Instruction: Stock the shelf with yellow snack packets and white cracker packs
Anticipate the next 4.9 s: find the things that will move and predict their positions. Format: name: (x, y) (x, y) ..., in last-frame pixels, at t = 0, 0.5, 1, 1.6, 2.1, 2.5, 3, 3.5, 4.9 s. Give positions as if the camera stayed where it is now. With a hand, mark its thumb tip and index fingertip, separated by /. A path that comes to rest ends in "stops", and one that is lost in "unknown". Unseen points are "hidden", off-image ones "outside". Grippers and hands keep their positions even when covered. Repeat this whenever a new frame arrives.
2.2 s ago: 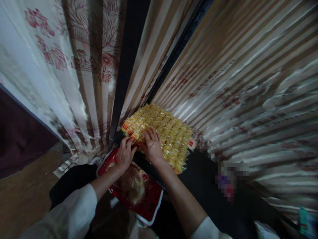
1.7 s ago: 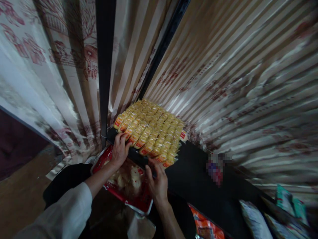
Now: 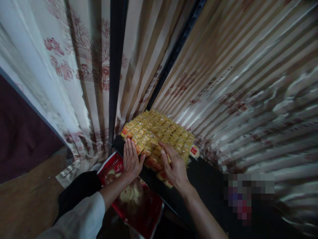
left hand: (144, 154)/(133, 141) (144, 153)/(133, 140) (145, 154)/(133, 140) (144, 153)/(133, 140) (145, 154)/(133, 140) (144, 152)/(133, 139) (144, 152)/(133, 139) (144, 155)/(133, 140) (177, 193)/(186, 189)
right hand: (161, 152)/(157, 142) (137, 122)/(139, 117) (135, 124)/(137, 117) (135, 124)/(137, 118) (135, 125)/(137, 118) (137, 121)/(139, 115) (142, 116)/(145, 113) (201, 166)/(202, 159) (199, 162)/(196, 152)

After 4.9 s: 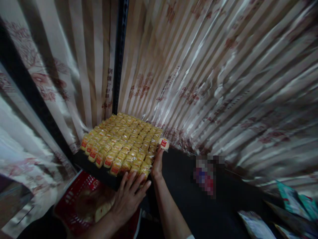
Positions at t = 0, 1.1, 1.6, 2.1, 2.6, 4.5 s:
left hand: (143, 191)/(150, 183) (143, 186)/(148, 176) (143, 186)/(148, 177) (144, 188)/(147, 177) (143, 188)/(147, 175) (112, 203)/(117, 198)
right hand: (162, 152)/(161, 144) (162, 148)/(157, 140) (162, 135)/(155, 132) unknown

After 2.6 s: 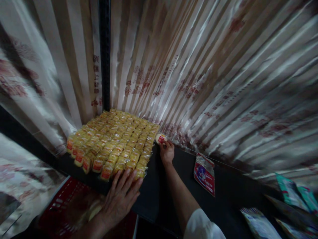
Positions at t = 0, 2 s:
left hand: (139, 193)/(142, 179) (106, 208)/(111, 201)
right hand: (161, 143)/(161, 141) (110, 214)/(110, 203)

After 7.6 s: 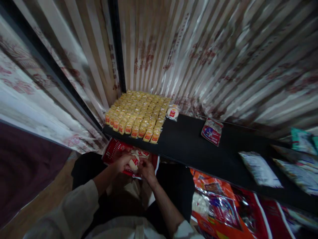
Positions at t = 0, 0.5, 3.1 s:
white cracker pack with red label: (133, 164) (155, 154) (174, 114)
right hand: (138, 163)/(138, 160) (164, 159)/(162, 157) (179, 118)/(181, 118)

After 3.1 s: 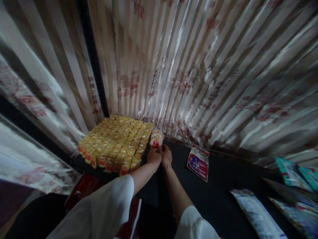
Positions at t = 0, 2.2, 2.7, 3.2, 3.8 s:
white cracker pack with red label: hidden hidden (114, 221) (154, 179) (161, 158)
small yellow snack packet: (134, 166) (134, 166) (134, 166) (134, 166) (135, 179)

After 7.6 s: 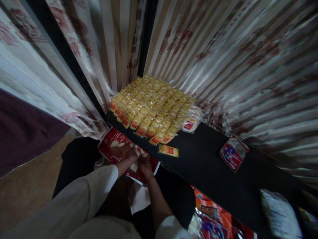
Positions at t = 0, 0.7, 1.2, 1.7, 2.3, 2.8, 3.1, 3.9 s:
white cracker pack with red label: hidden (138, 163) (166, 179) (201, 185) (210, 168) (204, 140) (194, 129) (192, 126)

